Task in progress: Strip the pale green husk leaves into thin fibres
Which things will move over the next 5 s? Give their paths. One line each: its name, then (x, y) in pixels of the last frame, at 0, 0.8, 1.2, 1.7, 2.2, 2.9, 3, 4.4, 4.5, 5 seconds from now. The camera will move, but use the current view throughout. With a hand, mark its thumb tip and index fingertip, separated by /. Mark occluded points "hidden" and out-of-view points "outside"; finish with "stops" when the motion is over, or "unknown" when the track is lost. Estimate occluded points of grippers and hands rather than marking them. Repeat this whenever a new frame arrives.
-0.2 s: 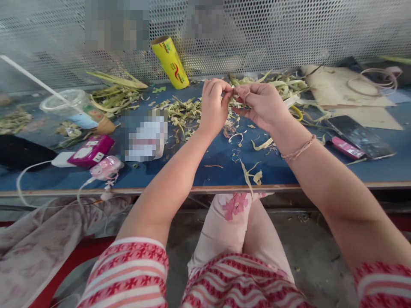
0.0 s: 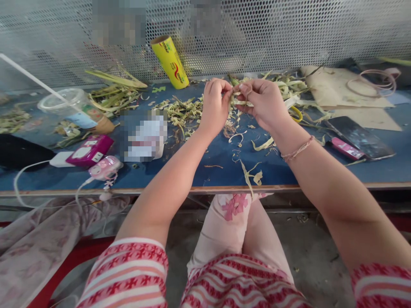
pale green husk strip: (235, 96) (236, 99) (238, 100) (238, 102) (238, 103) (237, 97) (237, 97) (239, 107) (238, 108) (230, 106)
left hand: (232, 90)/(232, 92) (235, 93)/(235, 93) (239, 89)/(238, 96) (240, 89)/(236, 101) (239, 92)/(237, 99) (236, 91)/(231, 96) (234, 90)/(230, 94) (238, 90)/(228, 108) (239, 92)/(229, 111) (236, 94)/(229, 104)
right hand: (239, 85)/(237, 90) (233, 95)/(234, 92) (236, 94)/(237, 92) (239, 94)/(233, 91) (239, 92)/(235, 93) (237, 88)/(237, 89) (239, 84)/(239, 90) (235, 83)/(249, 104) (235, 83)/(250, 105) (229, 96)/(244, 110)

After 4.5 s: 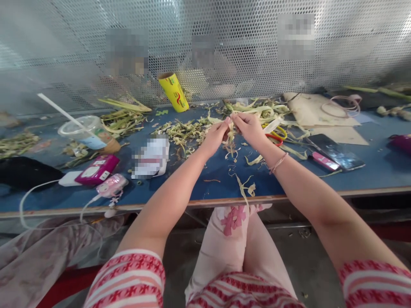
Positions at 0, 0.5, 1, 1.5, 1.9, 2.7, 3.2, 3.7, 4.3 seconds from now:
pale green husk strip: (231, 130) (224, 129) (229, 127) (232, 122) (218, 120) (214, 119) (212, 117) (215, 118) (216, 118)
scissors with red and yellow handles: (270, 134) (270, 134) (270, 134) (270, 134) (263, 135) (258, 128) (247, 124) (244, 127) (243, 126)
left hand: (232, 117)/(224, 132) (229, 119)/(224, 127) (229, 118)/(226, 128) (230, 115)/(229, 125) (219, 119)/(218, 122) (215, 120)/(213, 119) (212, 117)/(211, 115) (219, 120)/(218, 117) (219, 118)/(219, 117)
right hand: (228, 112)/(241, 127) (224, 121)/(237, 131) (230, 110)/(238, 126) (235, 104)/(238, 121) (258, 133)/(257, 131) (261, 132)/(266, 126) (241, 131)/(248, 120) (236, 132)/(244, 126) (237, 132)/(246, 128)

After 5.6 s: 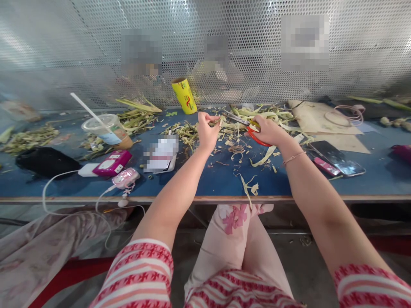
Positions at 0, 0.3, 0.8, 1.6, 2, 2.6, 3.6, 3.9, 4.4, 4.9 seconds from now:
pale green husk strip: (216, 121) (216, 122) (216, 121) (218, 122) (226, 120) (236, 122) (237, 126) (236, 128) stops
scissors with red and yellow handles: (249, 127) (247, 128) (245, 128) (251, 121) (260, 134) (273, 137) stops
left hand: (223, 120)/(211, 119) (221, 120)/(212, 118) (221, 121)/(213, 120) (228, 119)/(216, 119) (226, 119)/(223, 120) (233, 125)/(231, 120) (239, 128)/(237, 124) (236, 121)/(235, 126) (234, 124)/(234, 125) (236, 126)/(235, 126)
right hand: (243, 134)/(252, 127) (242, 133)/(251, 128) (243, 133)/(250, 127) (247, 126)/(255, 122) (257, 128)/(257, 128) (242, 124)/(240, 131) (239, 124)/(240, 127) (238, 124)/(239, 127) (239, 126)/(239, 126) (242, 125)/(238, 128)

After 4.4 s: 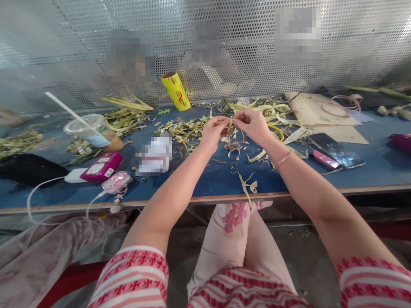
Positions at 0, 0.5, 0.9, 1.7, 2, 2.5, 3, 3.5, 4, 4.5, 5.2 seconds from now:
pale green husk strip: (231, 125) (232, 125) (231, 126) (232, 122) (232, 122) (224, 121) (219, 119) (220, 120) (220, 121) (224, 122) (225, 121)
scissors with red and yellow handles: (271, 132) (271, 132) (271, 132) (271, 132) (271, 132) (259, 132) (257, 117) (250, 120) (246, 121) stops
left hand: (229, 119)/(229, 120) (231, 121)/(230, 121) (229, 122)/(230, 122) (232, 126)/(229, 121) (230, 125)/(230, 118) (223, 124)/(222, 118) (218, 120)/(215, 117) (217, 115)/(216, 113) (220, 119)/(218, 115) (224, 120)/(222, 117) (225, 120)/(223, 118)
right hand: (234, 122)/(234, 121) (237, 120)/(234, 123) (236, 122)/(234, 124) (237, 123)/(234, 125) (239, 117)/(235, 113) (260, 129)/(263, 127) (256, 121)/(267, 114) (247, 127)/(255, 113) (247, 128)/(249, 116) (248, 127)/(248, 116) (248, 124)/(253, 118)

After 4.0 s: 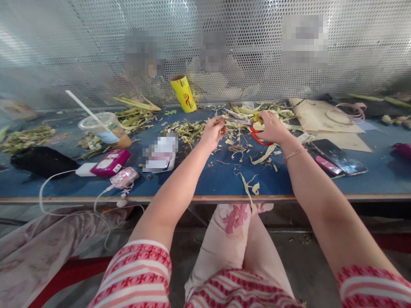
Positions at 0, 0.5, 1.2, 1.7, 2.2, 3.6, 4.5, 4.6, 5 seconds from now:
pale green husk strip: (225, 124) (229, 124) (230, 123) (206, 111) (210, 111) (219, 113) (222, 114) stops
scissors with red and yellow handles: (251, 124) (250, 123) (251, 122) (254, 114) (246, 122) stops
left hand: (225, 121)/(224, 117) (230, 123)/(228, 120) (231, 122)/(228, 121) (206, 109)/(204, 107) (213, 109)/(208, 109) (225, 114)/(216, 114) (225, 116)/(219, 114) (226, 116)/(219, 115) (229, 114)/(220, 115)
right hand: (251, 132)/(254, 120) (252, 130)/(253, 120) (252, 127)/(257, 122) (249, 122)/(258, 112) (241, 131)/(251, 121) (237, 129)/(252, 134) stops

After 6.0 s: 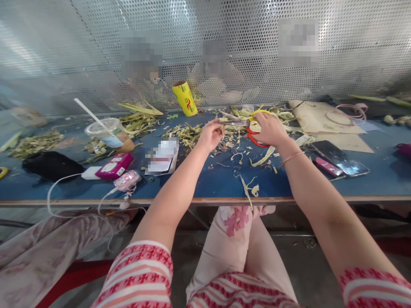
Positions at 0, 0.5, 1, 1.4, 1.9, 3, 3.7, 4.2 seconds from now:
left hand: (222, 124)/(219, 120) (223, 124)/(223, 117) (223, 122)/(220, 122) (225, 121)/(221, 119) (225, 125)/(223, 119) (228, 126)/(224, 124) (230, 127)/(226, 126) (228, 126)/(224, 121)
right hand: (245, 134)/(250, 118) (246, 133)/(250, 119) (246, 131)/(254, 123) (246, 126)/(257, 115) (243, 131)/(249, 117) (249, 129)/(252, 123) (248, 129)/(249, 122) (250, 122)/(260, 115)

